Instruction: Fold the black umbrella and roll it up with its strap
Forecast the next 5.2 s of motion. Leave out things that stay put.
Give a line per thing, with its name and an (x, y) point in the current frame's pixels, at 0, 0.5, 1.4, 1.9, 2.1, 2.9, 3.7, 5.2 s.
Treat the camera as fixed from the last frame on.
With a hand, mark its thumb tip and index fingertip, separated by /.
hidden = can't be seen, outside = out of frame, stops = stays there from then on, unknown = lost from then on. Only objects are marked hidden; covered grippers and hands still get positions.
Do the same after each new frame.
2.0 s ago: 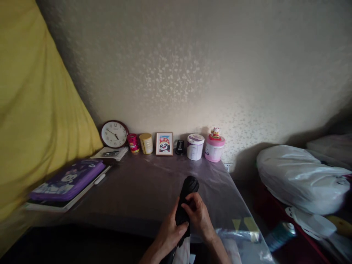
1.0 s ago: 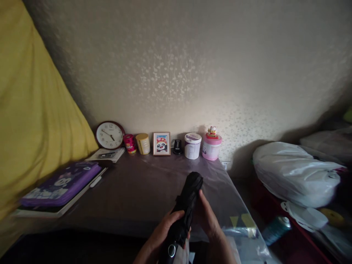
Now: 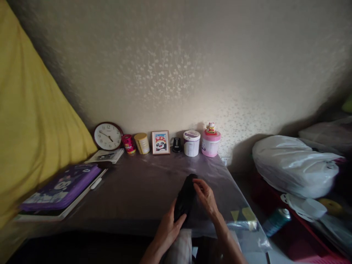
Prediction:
black folding umbrella: (185, 202) (184, 203) (185, 204) (179, 204) (178, 202) (178, 197) (180, 189) (197, 189)
left hand: (184, 213)/(179, 198) (182, 218)/(177, 201) (184, 229)/(175, 200) (177, 220)/(169, 203) (172, 225)/(165, 201) (153, 226)/(163, 201) (164, 219)/(163, 207) (188, 216)/(184, 230)
right hand: (195, 184)/(193, 181) (182, 194)/(177, 189) (198, 203)/(186, 199) (193, 204)/(182, 201) (190, 206)/(180, 204) (214, 195)/(208, 192) (216, 198)/(208, 193) unknown

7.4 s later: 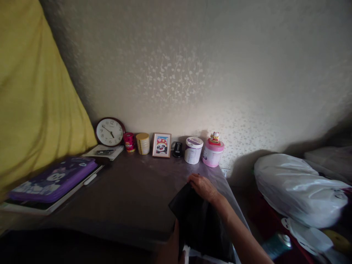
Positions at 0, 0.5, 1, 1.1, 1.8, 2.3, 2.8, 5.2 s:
right hand: (192, 182)/(187, 183) (189, 187)/(186, 189) (190, 192)/(186, 191) (189, 200)/(186, 199) (196, 186)/(195, 186) (222, 194)/(224, 192) (217, 214)/(222, 207) (191, 205)/(187, 202)

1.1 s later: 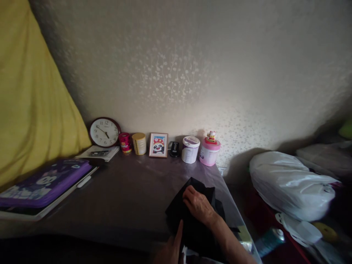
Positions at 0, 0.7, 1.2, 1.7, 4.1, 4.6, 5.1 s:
right hand: (186, 199)/(183, 198) (194, 185)/(192, 185) (218, 192)/(221, 189) (214, 211)/(219, 205) (189, 204)/(184, 201) (191, 201)/(186, 198) (187, 197)/(184, 194)

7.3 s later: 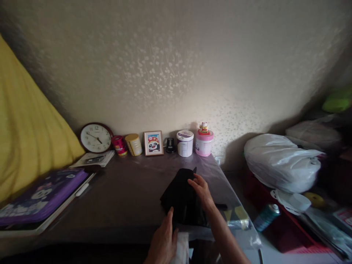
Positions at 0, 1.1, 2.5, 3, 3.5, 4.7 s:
left hand: (173, 229)/(172, 210) (175, 227)/(175, 201) (172, 223)/(169, 204) stops

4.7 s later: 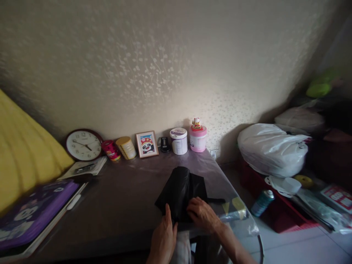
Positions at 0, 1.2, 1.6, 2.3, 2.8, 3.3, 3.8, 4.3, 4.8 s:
right hand: (190, 210)/(187, 214) (199, 191)/(199, 185) (182, 181)/(184, 174) (173, 184)/(171, 178) (173, 191)/(169, 190) (181, 171)/(177, 168) (171, 205)/(164, 203) (205, 185)/(203, 182) (192, 191)/(186, 190)

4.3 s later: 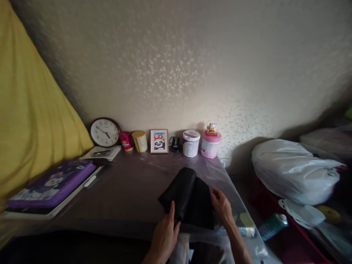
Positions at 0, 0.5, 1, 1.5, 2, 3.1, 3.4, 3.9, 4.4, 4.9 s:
right hand: (213, 193)/(211, 189) (199, 196)/(193, 194) (209, 206)/(205, 203) (208, 196)/(207, 193) (201, 189)/(201, 183) (181, 191)/(175, 190) (186, 193)/(181, 190) (188, 181)/(184, 176) (196, 178)/(192, 173) (195, 212)/(190, 214)

